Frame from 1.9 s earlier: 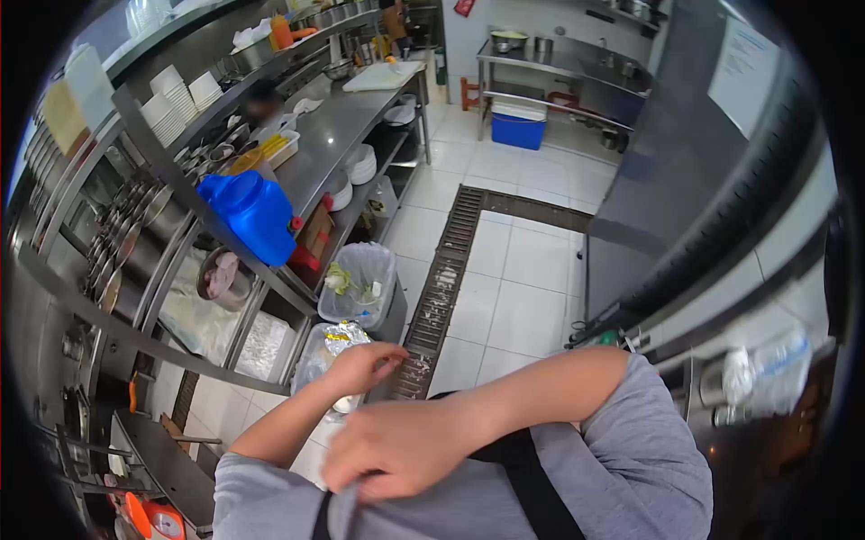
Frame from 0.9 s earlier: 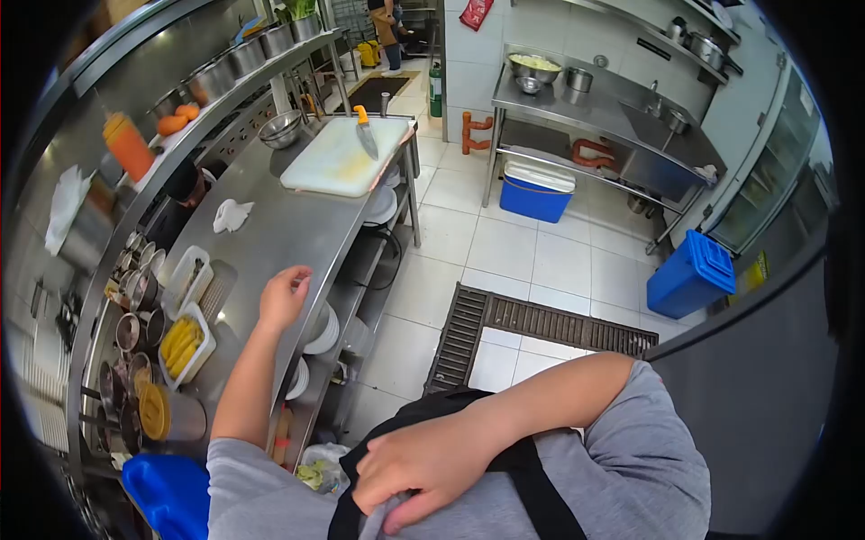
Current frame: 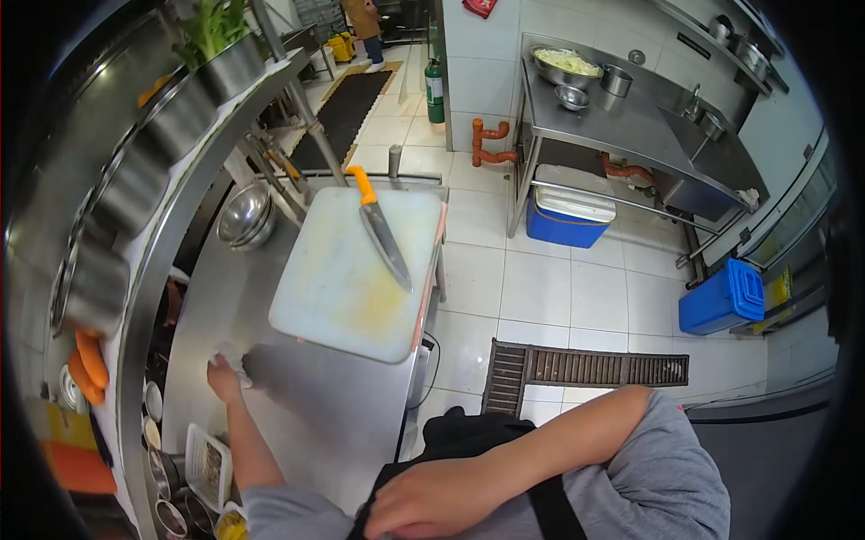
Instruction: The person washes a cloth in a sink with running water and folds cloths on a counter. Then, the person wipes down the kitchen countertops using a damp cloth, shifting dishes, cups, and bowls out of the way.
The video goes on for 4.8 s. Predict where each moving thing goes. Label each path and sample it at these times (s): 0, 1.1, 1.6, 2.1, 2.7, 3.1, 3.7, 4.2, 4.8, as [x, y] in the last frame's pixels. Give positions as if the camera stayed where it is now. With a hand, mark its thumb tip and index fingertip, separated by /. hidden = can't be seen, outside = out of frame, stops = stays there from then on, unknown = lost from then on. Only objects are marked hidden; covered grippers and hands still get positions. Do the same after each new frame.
white stained cloth: [232, 362] [708, 206] [713, 158] [715, 129] [711, 128] [711, 127] [703, 126] [688, 127] [696, 129]
left hand: [221, 355]/[212, 355] [698, 159]/[701, 164] [695, 122]/[706, 134] [710, 115]/[706, 113] [703, 127]/[696, 122] [695, 124]/[690, 112] [703, 118]/[702, 120] [691, 115]/[690, 113] [702, 113]/[700, 111]
right hand: [394, 536]/[380, 535] [743, 211]/[741, 200] [739, 149]/[731, 147] [732, 127]/[728, 125] [708, 116]/[709, 120] [711, 117]/[711, 120] [708, 107]/[705, 109] [692, 103]/[687, 102] [704, 129]/[702, 134]

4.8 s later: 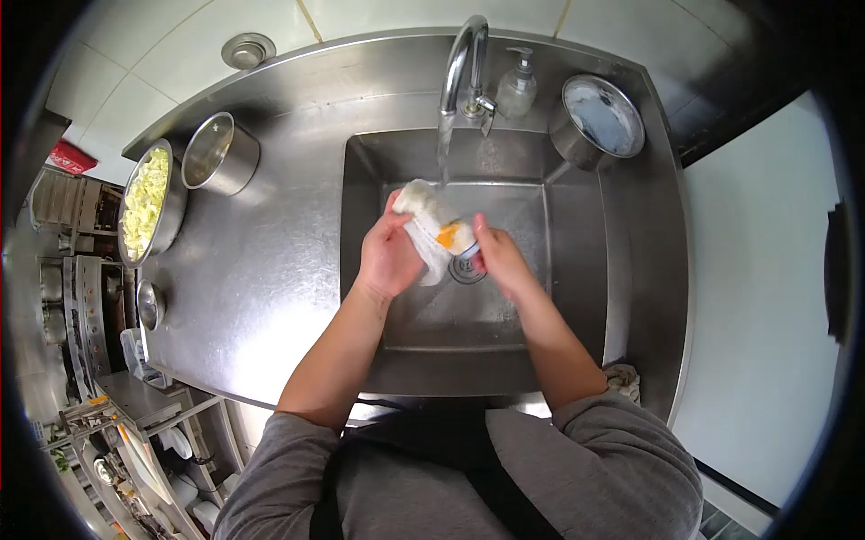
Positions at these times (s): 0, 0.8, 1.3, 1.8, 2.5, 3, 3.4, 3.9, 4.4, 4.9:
white stained cloth: [432, 229] [426, 250] [432, 244] [437, 238] [436, 227] [459, 239] [452, 255] [460, 261] [469, 267] [448, 241]
left hand: [406, 214]/[414, 191] [389, 226]/[395, 233] [417, 194]/[444, 198] [390, 192]/[404, 184] [425, 199]/[443, 206] [437, 211]/[459, 225] [385, 229]/[399, 230] [439, 225]/[452, 232] [418, 219]/[436, 223] [408, 209]/[425, 205]
right hand: [473, 222]/[465, 238] [488, 253]/[489, 234] [396, 184]/[410, 206] [398, 190]/[413, 203] [428, 202]/[429, 213] [483, 151]/[484, 179] [389, 258]/[392, 258] [402, 209]/[415, 225] [397, 234]/[398, 246] [395, 170]/[412, 190]

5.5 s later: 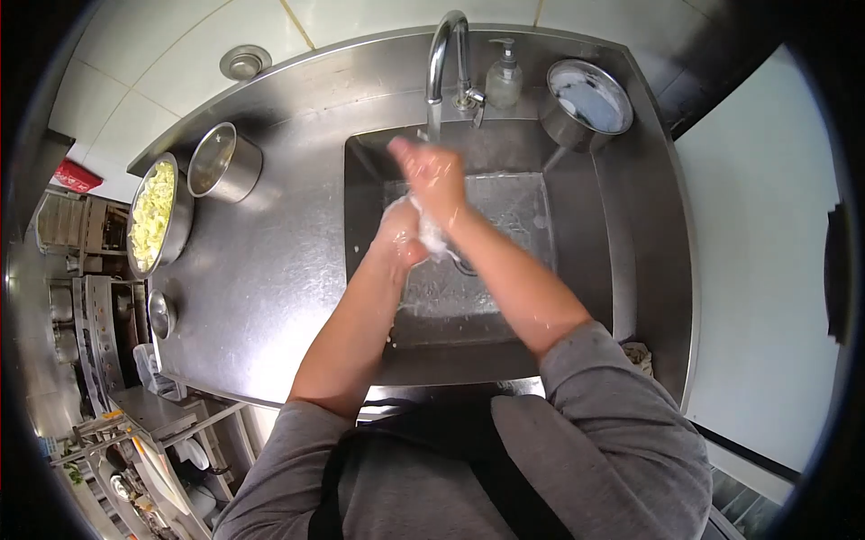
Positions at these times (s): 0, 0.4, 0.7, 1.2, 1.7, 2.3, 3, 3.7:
white stained cloth: [430, 229] [455, 217] [426, 224] [438, 238] [422, 249] [419, 207] [429, 223] [490, 185]
left hand: [409, 181]/[428, 191] [400, 199]/[424, 192] [397, 180]/[429, 179] [411, 201]/[436, 201] [400, 209]/[422, 218] [386, 162]/[415, 168] [383, 139]/[408, 133] [500, 133]/[499, 136]
right hand: [385, 167]/[405, 174] [389, 173]/[404, 193] [425, 150]/[428, 166] [420, 143]/[425, 174] [474, 102]/[466, 124] [426, 148]/[426, 167] [424, 112]/[417, 136] [576, 92]/[584, 101]

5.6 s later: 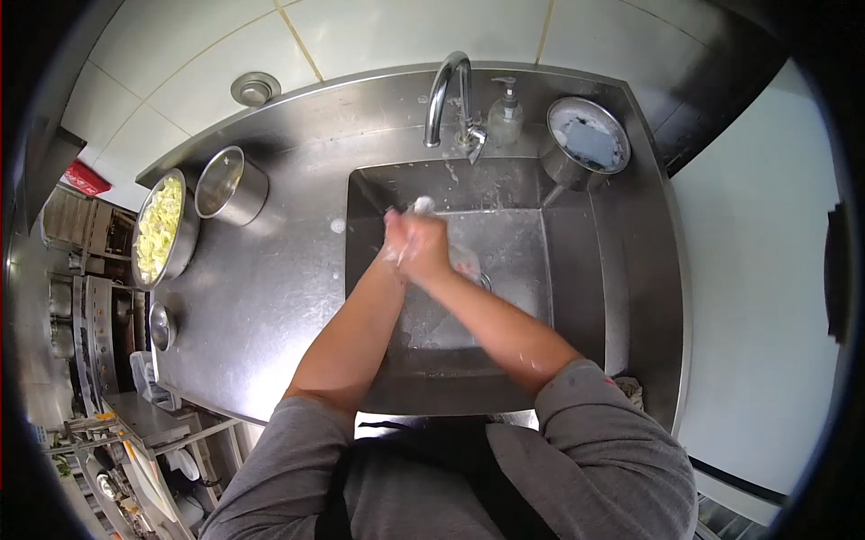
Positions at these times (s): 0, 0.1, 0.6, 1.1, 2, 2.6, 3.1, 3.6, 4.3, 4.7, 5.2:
white stained cloth: [432, 236] [440, 241] [419, 215] [444, 246] [421, 266] [423, 212] [427, 216] [411, 204] [422, 233] [424, 223] [421, 219]
left hand: [376, 227]/[375, 232] [432, 201]/[449, 208] [411, 201]/[424, 214] [434, 205]/[450, 214] [407, 201]/[436, 207] [414, 194]/[424, 194] [410, 164]/[429, 173] [412, 189]/[417, 190] [410, 190]/[419, 197] [420, 186]/[439, 186] [395, 158]/[416, 166]
right hand: [430, 159]/[434, 186] [428, 164]/[439, 190] [430, 200]/[431, 202] [435, 180]/[450, 191] [418, 188]/[433, 204] [407, 203]/[423, 212] [419, 168]/[438, 179] [401, 186]/[402, 189] [429, 198]/[439, 203] [411, 166]/[422, 185] [415, 183]/[432, 185]

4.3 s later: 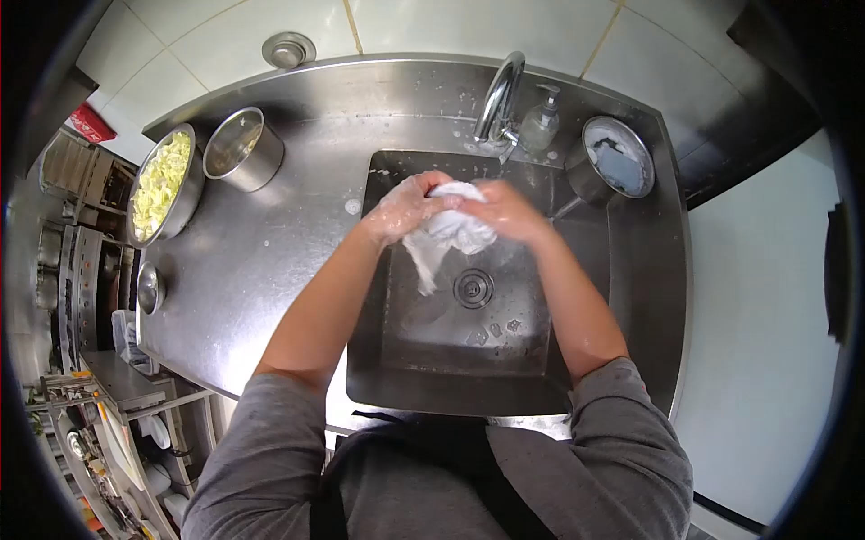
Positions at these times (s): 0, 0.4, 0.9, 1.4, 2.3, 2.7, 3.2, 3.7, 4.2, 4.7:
white stained cloth: [450, 227] [453, 216] [452, 212] [446, 221] [428, 197] [442, 245] [447, 210] [431, 248] [463, 243] [437, 265]
left hand: [447, 182]/[452, 189] [451, 178]/[470, 182] [438, 146]/[454, 157] [429, 169]/[454, 179] [419, 160]/[442, 164] [445, 183]/[463, 186] [448, 210]/[447, 203] [452, 208]/[465, 211] [443, 231]/[447, 232] [424, 212]/[449, 219]
right hand: [464, 192]/[470, 199] [452, 157]/[460, 179] [451, 175]/[466, 180] [440, 177]/[447, 187] [441, 170]/[446, 167] [454, 173]/[451, 192] [485, 165]/[485, 163] [460, 188]/[457, 213] [507, 191]/[497, 187] [430, 215]/[447, 240]

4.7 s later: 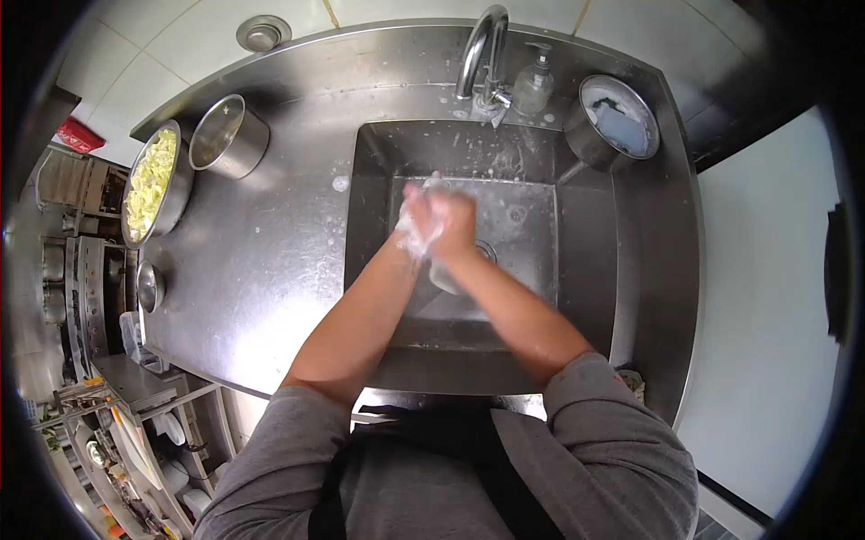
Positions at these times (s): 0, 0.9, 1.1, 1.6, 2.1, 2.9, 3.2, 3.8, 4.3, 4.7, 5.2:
white stained cloth: [427, 236] [452, 242] [450, 231] [442, 203] [448, 240] [453, 208] [451, 209] [429, 220] [463, 235] [464, 205] [433, 243]
left hand: [411, 181]/[439, 186] [451, 185]/[460, 186] [455, 191]/[464, 207] [423, 175]/[442, 179] [452, 187]/[472, 194] [439, 179]/[462, 186] [440, 182]/[457, 194] [424, 165]/[441, 184] [453, 199]/[473, 212] [436, 212]/[428, 196] [422, 196]/[442, 191]
right hand: [414, 182]/[435, 209] [447, 183]/[444, 192] [457, 166]/[455, 194] [474, 169]/[463, 171] [446, 153]/[458, 178] [426, 166]/[440, 181] [449, 151]/[456, 175] [422, 195]/[434, 187] [475, 159]/[476, 183] [491, 187]/[493, 170] [447, 156]/[450, 180]

